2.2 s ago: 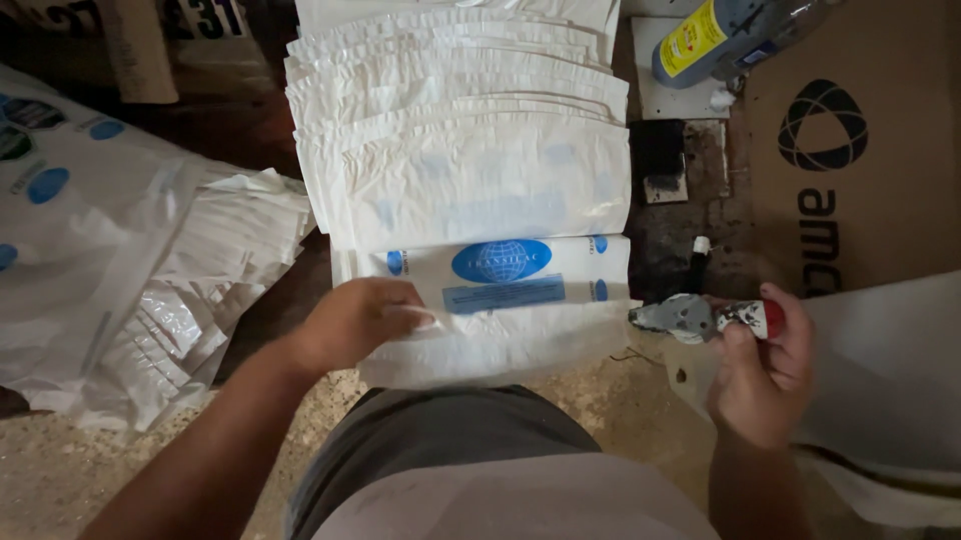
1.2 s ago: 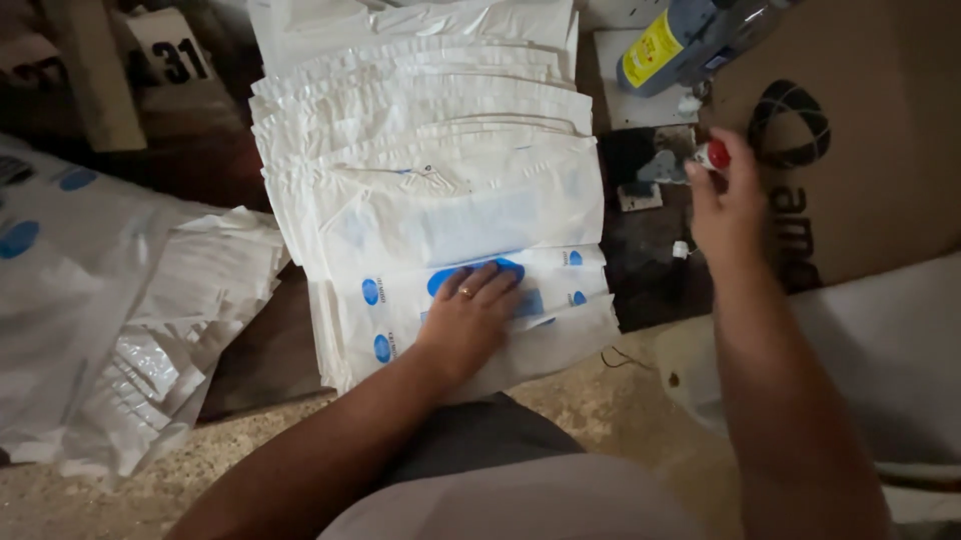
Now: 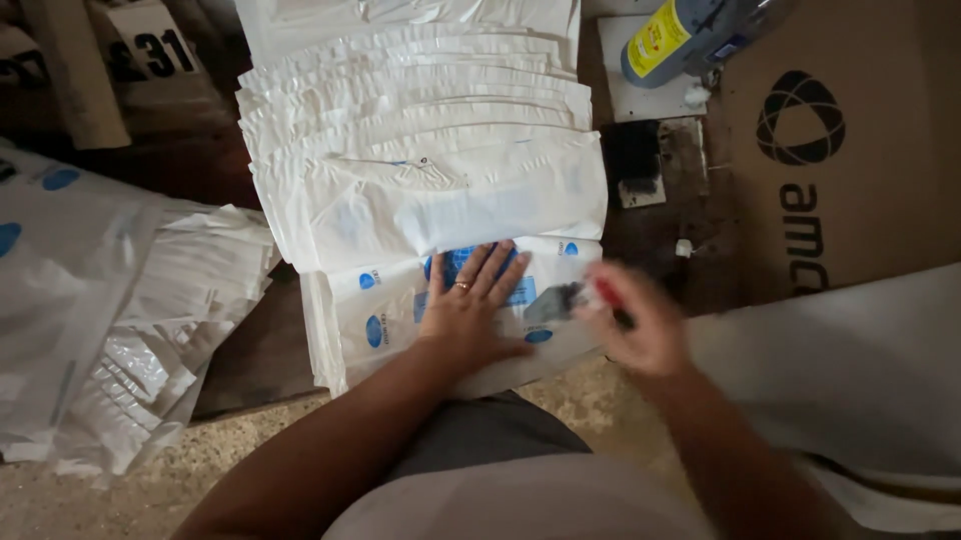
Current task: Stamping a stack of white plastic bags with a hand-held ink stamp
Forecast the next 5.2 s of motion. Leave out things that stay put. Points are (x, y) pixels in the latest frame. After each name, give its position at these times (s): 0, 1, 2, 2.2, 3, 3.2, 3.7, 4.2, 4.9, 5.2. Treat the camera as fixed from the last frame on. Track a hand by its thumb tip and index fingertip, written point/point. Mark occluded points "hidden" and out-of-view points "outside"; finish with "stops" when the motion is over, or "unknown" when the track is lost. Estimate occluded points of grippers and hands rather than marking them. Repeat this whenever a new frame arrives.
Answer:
red-handled metal ink stamp: (574, 297) (711, 203) (707, 129) (717, 188) (541, 308) (529, 314) (683, 199) (670, 150) (723, 134) (648, 274)
white plastic bag with blue print: (468, 307) (468, 307) (473, 257) (451, 210) (451, 210) (451, 210) (451, 210) (451, 210) (451, 210) hidden
white plastic bag with blue print: hidden hidden (467, 319) (467, 319) (467, 319) (467, 319) (467, 319) (465, 326) (444, 321) (454, 194)
left hand: (536, 350)/(525, 255) (447, 399)/(472, 350) (341, 252)/(351, 251) (435, 303)/(455, 275) (511, 363)/(521, 257) (510, 358)/(516, 257) (486, 366)/(484, 325) (389, 387)/(418, 357) (372, 325)/(374, 314) (328, 143)/(306, 144)
right hand: (581, 305)/(593, 264) (729, 208)/(762, 176) (733, 129)/(763, 99) (762, 188)/(782, 160) (534, 329)/(548, 287) (522, 319)/(533, 285) (709, 202)/(740, 172) (682, 151)/(707, 116) (757, 131)/(795, 105) (680, 279)/(704, 232)

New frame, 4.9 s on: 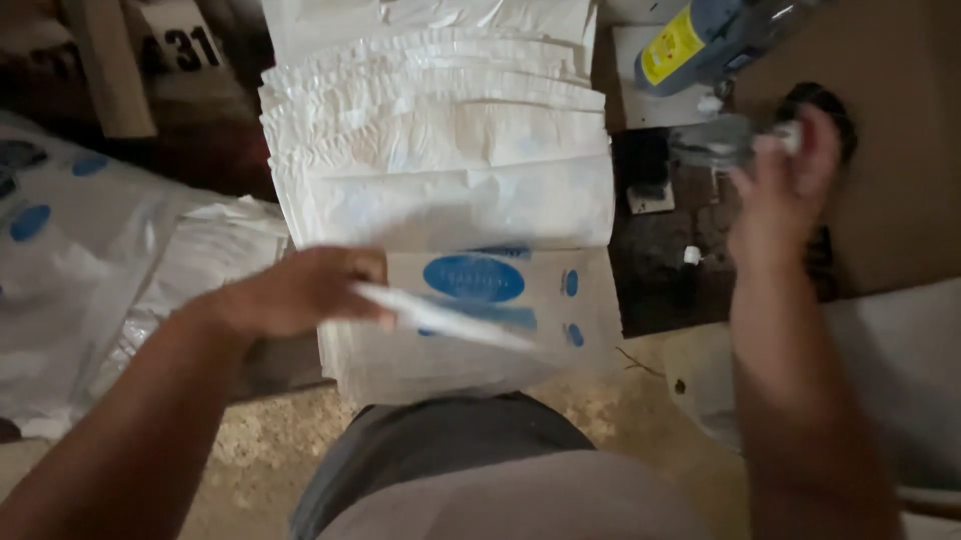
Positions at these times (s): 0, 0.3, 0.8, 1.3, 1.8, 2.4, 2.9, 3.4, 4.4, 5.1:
red-handled metal ink stamp: (731, 141) (653, 276) (564, 256) (659, 271) (539, 297) (604, 251) (672, 159) (684, 146) (565, 275) (722, 222)
white plastic bag with blue print: (451, 315) (463, 190) stops
white plastic bag with blue print: hidden (475, 302) (475, 302) (474, 305) (478, 215) (480, 258) (480, 258) (480, 258) hidden hidden
white plastic bag with blue print: hidden hidden hidden hidden (481, 319) (481, 319) (481, 319) (487, 326) (445, 235) (445, 235)
white plastic bag with blue print: hidden hidden hidden hidden hidden hidden hidden hidden (476, 327) (482, 257)
left hand: (380, 317)/(382, 307) (344, 138)/(322, 139) (416, 337)/(423, 310) (426, 332)/(431, 308) (414, 225)/(406, 220) (417, 375)/(444, 327) (425, 348)/(425, 334) (410, 348)/(408, 337) (422, 380)/(447, 347) (402, 279)/(394, 278)
right hand: (765, 139)/(804, 113) (685, 281)/(710, 236) (573, 254)/(587, 214) (675, 273)/(711, 231) (533, 307)/(548, 278) (622, 250)/(638, 216) (676, 163)/(696, 130) (685, 148)/(707, 114) (573, 284)/(579, 246) (739, 235)/(775, 203)

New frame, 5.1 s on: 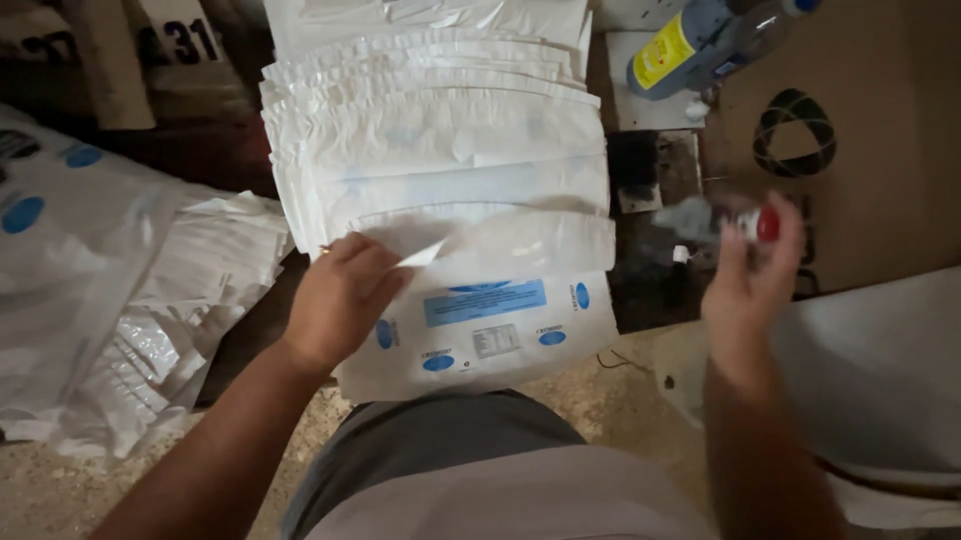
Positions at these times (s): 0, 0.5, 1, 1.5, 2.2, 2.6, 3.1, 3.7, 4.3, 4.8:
red-handled metal ink stamp: (715, 220) (661, 160) (677, 146) (538, 322) (728, 228) (670, 161) (659, 154) (522, 291) (699, 172) (661, 156)
white plastic bag with blue print: (488, 251) (493, 205) (494, 209) (494, 209) (494, 209) (494, 209) hidden hidden hidden hidden
white plastic bag with blue print: (478, 322) (478, 322) (478, 322) (478, 322) (481, 328) (476, 319) (489, 190) (509, 213) stops
left hand: (405, 274)/(396, 273) (386, 254)/(380, 253) (440, 322)/(438, 239) (398, 395)/(424, 339) (387, 366)/(417, 352) (392, 329)/(395, 316) (360, 205)/(345, 194) (448, 326)/(452, 302) (425, 344)/(439, 325) (461, 355)/(450, 347)
right hand: (732, 233)/(765, 202) (668, 162)/(689, 132) (687, 147)/(713, 114) (542, 336)/(550, 310) (740, 234)/(777, 207) (676, 167)/(699, 138) (664, 151)/(687, 121) (519, 301)/(526, 270) (720, 178)/(750, 146) (661, 158)/(682, 128)

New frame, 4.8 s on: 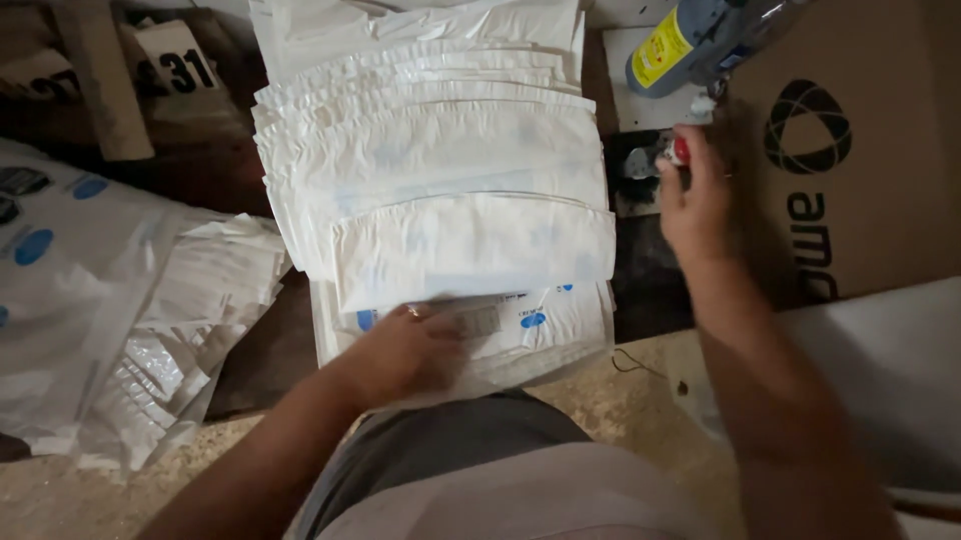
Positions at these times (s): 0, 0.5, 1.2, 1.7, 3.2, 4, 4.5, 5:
red-handled metal ink stamp: (658, 158) (706, 143) (520, 312) (651, 212) (524, 310) (705, 174) (666, 153) (714, 154)
white plastic bag with blue print: (475, 321) (475, 322) (474, 266) (469, 274) hidden hidden hidden hidden
white plastic bag with blue print: hidden hidden (471, 331) (471, 331) (472, 250) (476, 268) (476, 268) hidden
white plastic bag with blue print: hidden hidden hidden hidden (470, 325) (472, 321) (477, 256) (472, 232)
left hand: (456, 368)/(446, 360) (452, 356)/(455, 344) (394, 293)/(401, 282) (441, 386)/(439, 311) (415, 290)/(412, 281) (421, 364)/(418, 367) (404, 286)/(400, 288) (456, 349)/(477, 268)
right hand: (658, 160)/(678, 128) (719, 146)/(756, 112) (516, 319)/(525, 293) (669, 207)/(698, 168) (525, 322)/(526, 294) (719, 178)/(751, 145) (668, 156)/(688, 122) (737, 147)/(761, 123)

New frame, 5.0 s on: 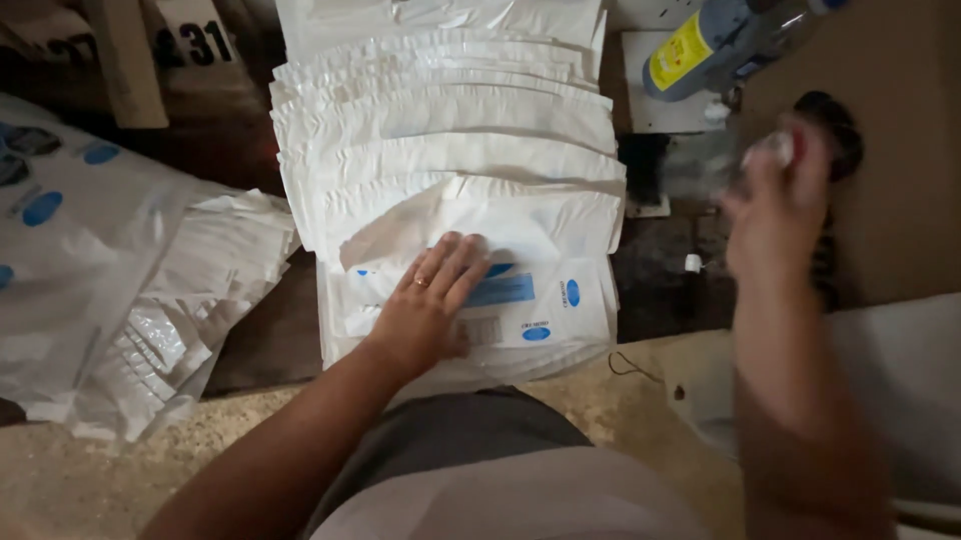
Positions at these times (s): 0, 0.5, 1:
red-handled metal ink stamp: (728, 159) (525, 317) (593, 257)
left hand: (458, 340)/(485, 260) (456, 359)/(474, 277) (454, 357)/(473, 322)
right hand: (752, 153)/(776, 130) (516, 324)/(523, 294) (604, 261)/(626, 224)

